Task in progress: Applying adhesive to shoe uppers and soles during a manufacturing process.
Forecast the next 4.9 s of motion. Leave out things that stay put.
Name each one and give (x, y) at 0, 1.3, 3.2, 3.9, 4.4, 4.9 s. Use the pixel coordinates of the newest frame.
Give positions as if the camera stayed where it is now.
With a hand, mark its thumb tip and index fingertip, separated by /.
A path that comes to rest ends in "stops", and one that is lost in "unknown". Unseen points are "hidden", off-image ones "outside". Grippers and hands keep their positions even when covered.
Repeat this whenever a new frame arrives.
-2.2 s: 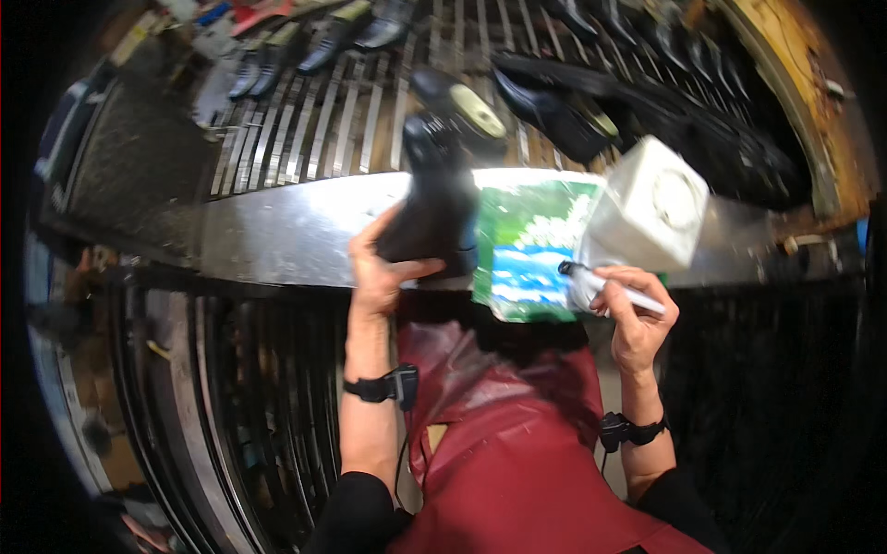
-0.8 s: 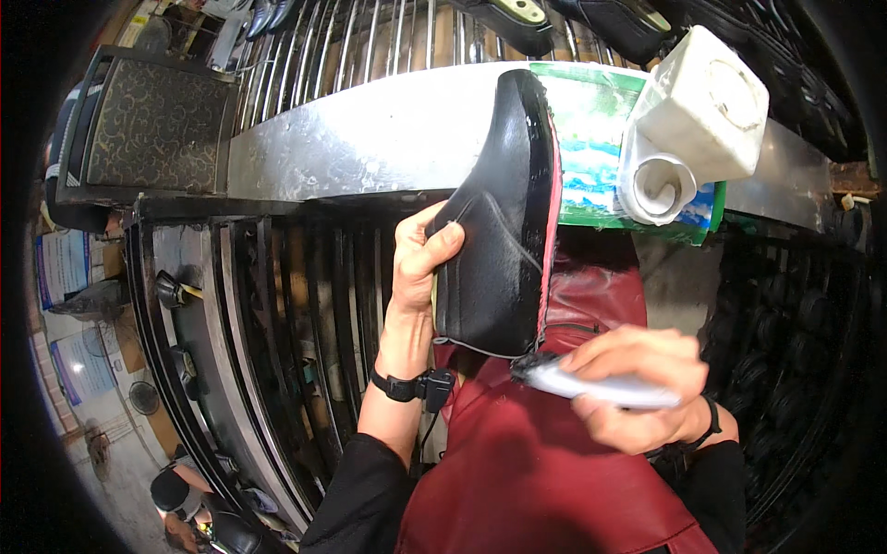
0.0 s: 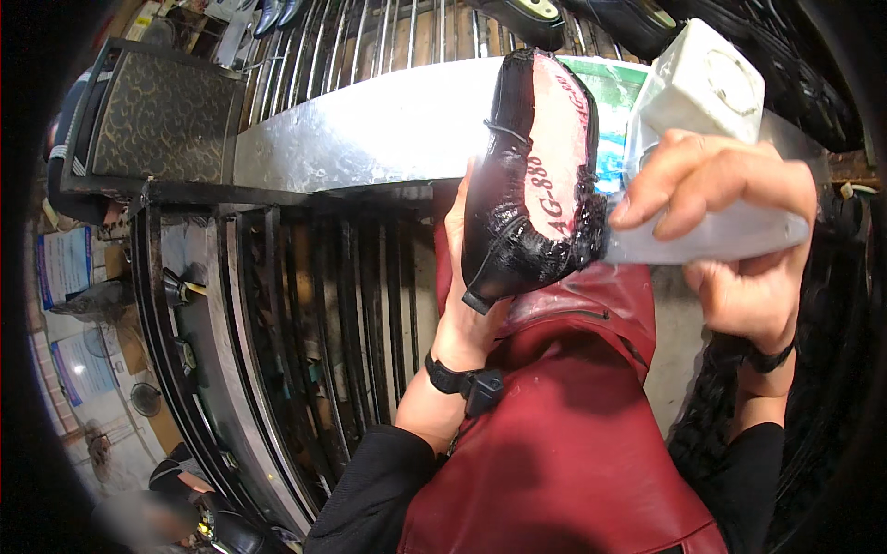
white-handled glue brush: (686, 233) (678, 167) (571, 180) (572, 227) (603, 325) (629, 316)
black shoe upper on last: (532, 180) (505, 16) stops
black shoe upper on last: hidden hidden (496, 226) (495, 233) (505, 233) (519, 211)
left hand: (510, 169)/(531, 148) (198, 197)/(189, 196) (485, 231)/(485, 215) (482, 227)/(482, 208) (482, 220)/(486, 187) (475, 184)/(487, 142)
right hand: (693, 288)/(672, 233) (711, 167)/(692, 152) (570, 172)/(565, 175) (575, 228)/(568, 224) (600, 338)/(590, 325) (622, 340)/(622, 305)

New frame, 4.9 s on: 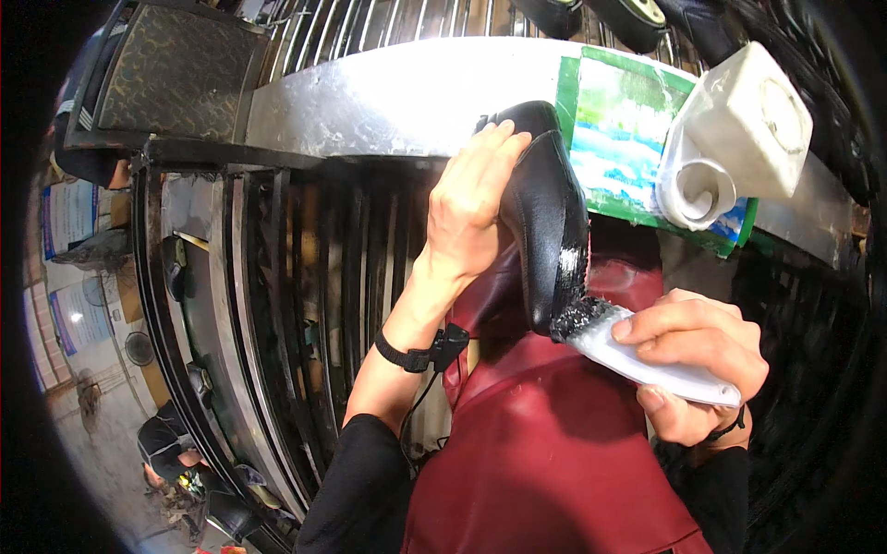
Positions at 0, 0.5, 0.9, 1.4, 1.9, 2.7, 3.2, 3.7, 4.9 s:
white-handled glue brush: (644, 357) (663, 155) (715, 220) (707, 194) (622, 346) (691, 332) (770, 253) (661, 250) (714, 216)
black shoe upper on last: (543, 215) (518, 98) (516, 164) (555, 242) (547, 210) (565, 186) (572, 168) (529, 173) (525, 6)
left hand: (501, 179)/(520, 137) (509, 155)/(519, 67) (487, 218)/(481, 147) (525, 281)/(536, 213) (518, 214)/(539, 184) (530, 189)/(553, 168) (598, 220)/(592, 184) (493, 170)/(523, 158) (164, 475)/(153, 480)
right hand: (633, 378)/(641, 346) (670, 179)/(661, 148) (720, 222)/(719, 214) (742, 193)/(722, 187) (622, 364)/(621, 336) (688, 377)/(691, 323) (770, 304)/(739, 251) (668, 233)/(656, 227) (735, 213)/(719, 201)

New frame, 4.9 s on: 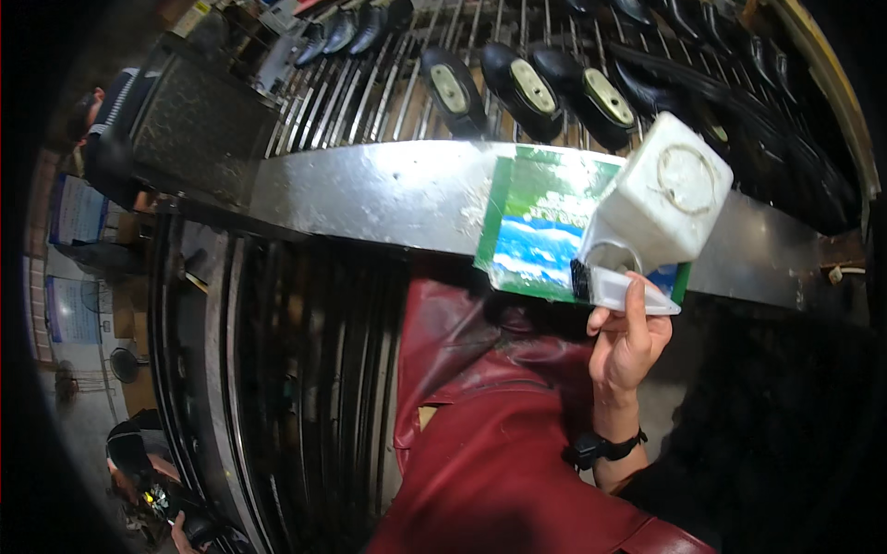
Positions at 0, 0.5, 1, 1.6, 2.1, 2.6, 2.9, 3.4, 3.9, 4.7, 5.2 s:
white-handled glue brush: (621, 288) (618, 294) (586, 300) (506, 211) (495, 362) (516, 333) (500, 384) (536, 238) (624, 289) (533, 340) (502, 374)
black shoe upper on last: hidden (159, 457) (447, 297) (434, 291) (433, 297) (448, 300) (451, 292) (441, 205) (447, 241) (466, 306) (452, 287)
left hand: (135, 466)/(124, 467) (168, 480)/(161, 463) (436, 295)/(437, 278) (436, 307)/(435, 296) (435, 295)/(434, 272) (449, 288)/(435, 250) (443, 271)/(435, 228) (451, 239)/(445, 174) (413, 290)/(414, 240) (425, 315)/(461, 291) (426, 269)/(456, 269)
right hand: (641, 283)/(629, 274) (613, 283)/(621, 276) (606, 293)/(592, 284) (501, 206)/(502, 215) (489, 371)/(488, 358) (528, 339)/(519, 327) (494, 395)/(492, 373) (543, 265)/(537, 241) (625, 287)/(628, 284) (535, 346)/(537, 334) (494, 383)/(499, 363)

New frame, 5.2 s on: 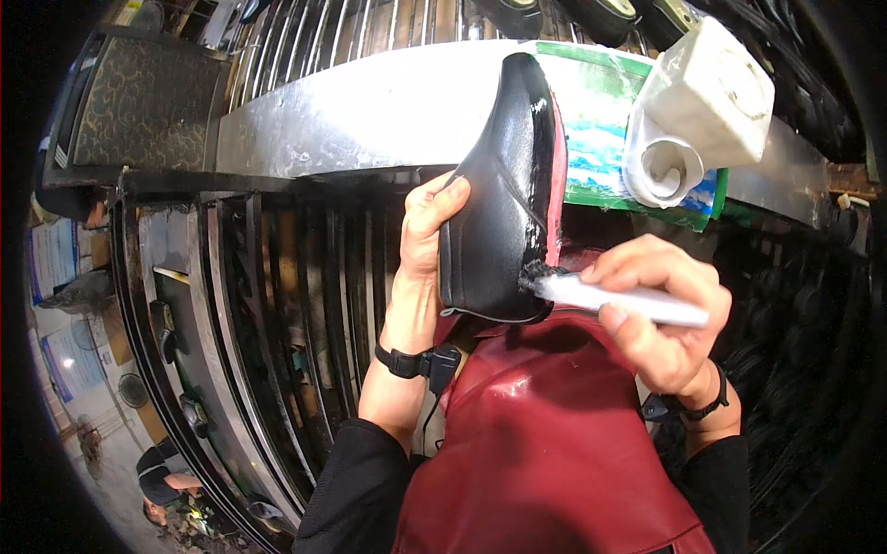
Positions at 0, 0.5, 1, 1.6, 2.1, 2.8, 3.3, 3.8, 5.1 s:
white-handled glue brush: (615, 298) (638, 301) (727, 249) (652, 306) (664, 183) hidden hidden hidden hidden
black shoe upper on last: (504, 197) (508, 181) (520, 166) (527, 188) (422, 42) outside stops
left hand: (461, 181)/(493, 177) (454, 149)/(511, 141) (532, 185)/(523, 139) (481, 203)/(513, 182) (382, 39)/(383, 38) outside (756, 401)/(765, 379) (751, 407)/(752, 398) (792, 204)/(799, 166)
right hand: (605, 311)/(612, 283) (630, 364)/(644, 274) (749, 318)/(717, 264) (676, 285)/(662, 272) (678, 212)/(679, 175) (682, 435)/(684, 438) (723, 447)/(717, 442) (709, 446)/(706, 438) (705, 479)/(703, 470)

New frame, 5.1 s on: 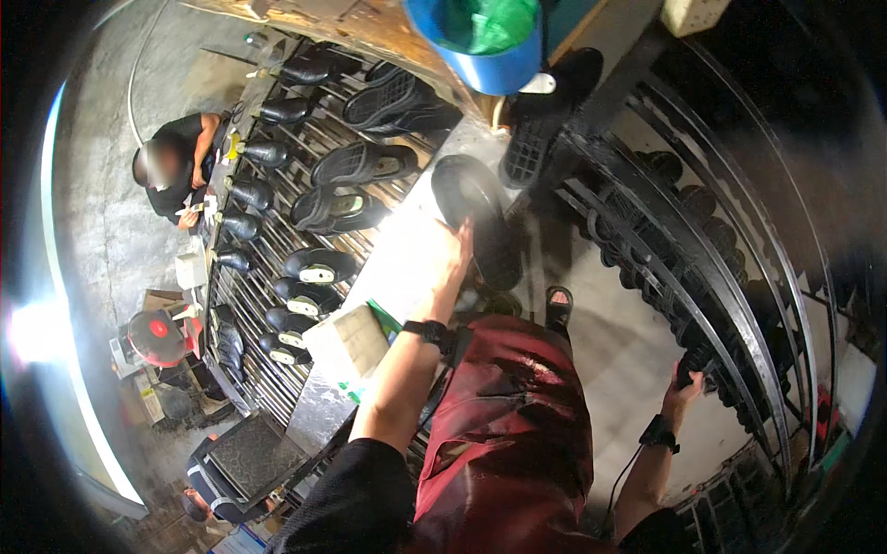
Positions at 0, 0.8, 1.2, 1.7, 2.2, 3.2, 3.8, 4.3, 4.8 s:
black rubber sole: (478, 219) (460, 201) (460, 201) (449, 210) (300, 256) (319, 247) stops
black rubber sole: hidden (621, 404) (479, 378) (369, 283) (293, 282) (305, 272) stops
black rubber sole: hidden hidden (477, 432) (413, 359) (358, 285) (385, 282) (280, 342) stops
black rubber sole: hidden hidden hidden hidden (368, 224) (479, 193) (317, 310) (290, 313) (300, 311)
left hand: (472, 218)/(440, 196) (576, 361)/(573, 327) (467, 419)/(479, 379) (386, 306)/(367, 297) (290, 289)/(298, 296) (403, 301)/(379, 295) (278, 342)/(288, 348) (282, 342)/(293, 339) (287, 379)/(297, 380)
right hand: (697, 378)/(699, 364) (641, 461)/(656, 419) (528, 335)/(495, 279) (468, 236)/(487, 228) (320, 282)/(312, 240) (472, 225)/(502, 216) (291, 311)/(330, 321) (290, 340)/(297, 302) (278, 337)/(289, 302)

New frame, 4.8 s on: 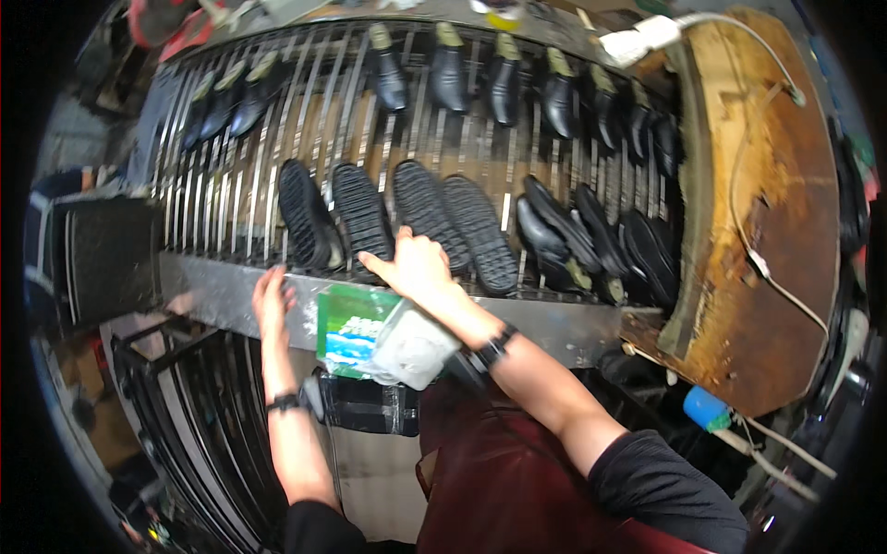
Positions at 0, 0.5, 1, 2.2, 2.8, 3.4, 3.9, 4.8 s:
black rubber sole: (561, 224) (561, 224) (571, 242) hidden hidden hidden hidden hidden
empty black metal wheeled rack: (194, 415) (194, 415) (194, 415) (233, 487) (262, 506) (309, 547) outside outside
left hand: (278, 269)/(278, 270) (536, 365)/(528, 348) (584, 262)/(573, 259) (226, 536)/(225, 536) (240, 536)/(246, 533) outside outside outside
right hand: (368, 260)/(412, 238) (630, 258)/(615, 267) (648, 275)/(648, 257) (427, 356)/(428, 357) (156, 430)/(161, 415) (205, 499)/(203, 489) outside outside

